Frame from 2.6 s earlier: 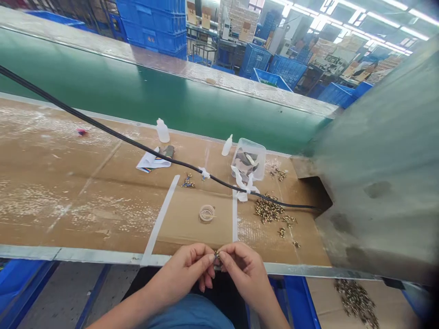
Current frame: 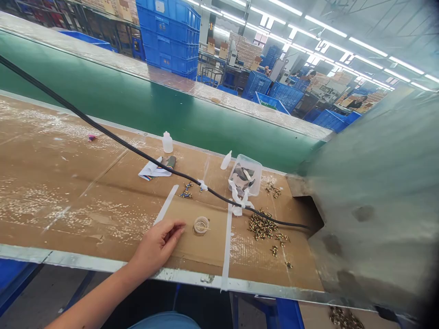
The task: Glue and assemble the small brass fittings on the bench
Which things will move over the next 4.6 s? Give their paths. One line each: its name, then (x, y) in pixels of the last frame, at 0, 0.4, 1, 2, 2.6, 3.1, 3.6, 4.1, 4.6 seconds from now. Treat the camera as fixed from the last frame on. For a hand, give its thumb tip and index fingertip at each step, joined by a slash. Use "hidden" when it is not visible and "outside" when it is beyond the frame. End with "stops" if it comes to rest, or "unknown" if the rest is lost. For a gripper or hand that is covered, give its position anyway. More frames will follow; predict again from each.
small dark fitting piece: hidden hidden (195, 258) (196, 253) (194, 253) (189, 238) stops
thin wooden glue stick: (202, 226) (202, 226) (202, 226) (202, 226) (202, 226) (203, 227) (204, 229) (198, 239) (192, 244)
left hand: (183, 231)/(185, 226) (183, 238)/(184, 230) (192, 265)/(196, 254) (190, 257)/(200, 252) (190, 257)/(199, 252) (186, 243)/(191, 240) stops

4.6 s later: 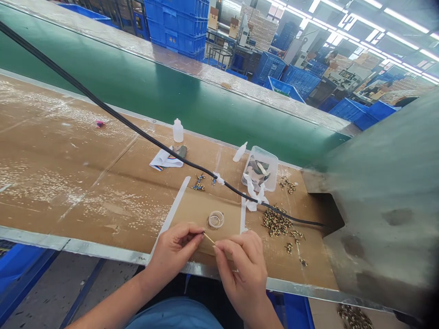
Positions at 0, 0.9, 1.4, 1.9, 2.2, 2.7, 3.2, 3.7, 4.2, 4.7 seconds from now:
small dark fitting piece: (203, 233) (205, 234) (209, 238) (213, 241) (213, 244) (212, 247) (216, 250) (215, 252) (214, 252) (214, 257)
small brass fitting: (303, 262) (303, 262) (303, 262) (301, 256) (299, 252) (252, 254) (219, 248) (218, 251) (217, 253) (217, 256)
thin wooden glue stick: (210, 239) (221, 229) (218, 220) stops
right hand: (222, 249)/(216, 250) (237, 231)/(233, 233) (259, 235)/(255, 231) (307, 262)/(302, 258) (306, 261)/(300, 253) (256, 260)/(254, 258) (222, 252)/(220, 254) (221, 254)/(219, 257) (220, 256)/(218, 260) (220, 259)/(217, 264)

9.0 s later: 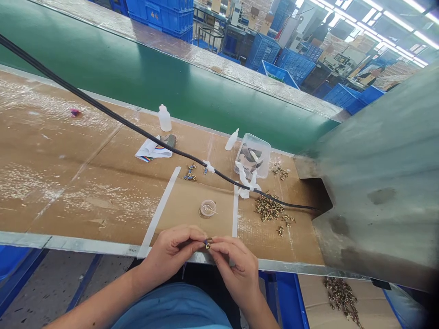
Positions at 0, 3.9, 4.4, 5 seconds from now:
small dark fitting piece: hidden hidden (204, 234) (193, 220)
left hand: (201, 244)/(207, 245) (193, 225)/(196, 222) (199, 241)/(207, 235) (193, 224)/(195, 219)

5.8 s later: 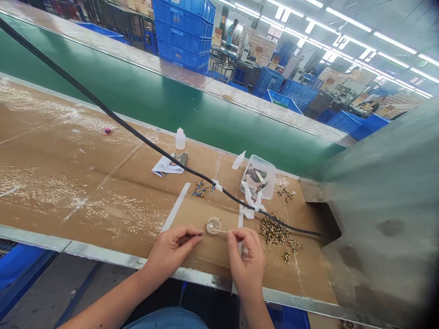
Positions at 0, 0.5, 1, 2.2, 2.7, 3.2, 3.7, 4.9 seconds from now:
thin wooden glue stick: (221, 231) (211, 237) (210, 238) (219, 228) (214, 237) (213, 234) (215, 226) (215, 226)
small dark fitting piece: (201, 235) (200, 236) (200, 238) (202, 238) (202, 237) (201, 237) (203, 234) (210, 247)
left hand: (200, 239)/(203, 236) (200, 239)/(203, 236) (200, 240)/(204, 238) (201, 242)/(204, 238) (200, 241)/(203, 238) (201, 241)/(203, 238) (201, 241)/(201, 234) (212, 254)/(210, 249)
right hand: (232, 235)/(228, 239) (225, 241)/(221, 244) (225, 242)/(220, 243) (227, 232)/(224, 231) (229, 239)/(225, 242) (229, 239)/(225, 240) (248, 239)/(245, 233) (280, 260)/(277, 258)

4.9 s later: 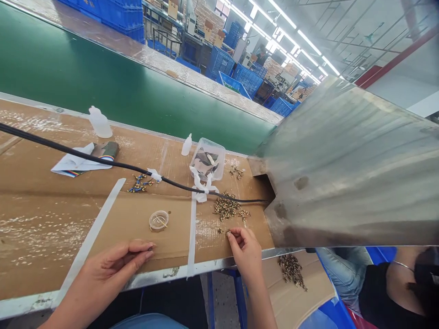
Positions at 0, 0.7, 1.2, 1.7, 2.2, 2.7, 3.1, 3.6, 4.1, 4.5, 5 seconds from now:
small dark fitting piece: (152, 249) (156, 253) (158, 255) (159, 257) (159, 257) (159, 258) (158, 262) (155, 259) (155, 260) (156, 261) (161, 268)
small brass fitting: (228, 231) (198, 243) (169, 252) (163, 256) (163, 255) (162, 256) (162, 260) (160, 257) (160, 258) (160, 260) (164, 265)
left hand: (153, 256)/(155, 250) (152, 257)/(157, 255) (153, 261)/(160, 260) (153, 262)/(160, 260) (152, 262)/(159, 260) (153, 261)/(160, 260) (152, 264)/(160, 265) (150, 261)/(155, 261) (152, 261)/(158, 262) (147, 265)/(157, 265) (150, 271)/(161, 271)
right hand: (231, 234)/(230, 233) (203, 246)/(200, 242) (171, 258)/(173, 254) (165, 258)/(166, 260) (165, 258)/(165, 262) (166, 258)/(164, 264) (166, 261)/(165, 267) (164, 260)/(162, 266) (164, 260)/(161, 267) (165, 262)/(162, 269) (168, 266)/(165, 273)

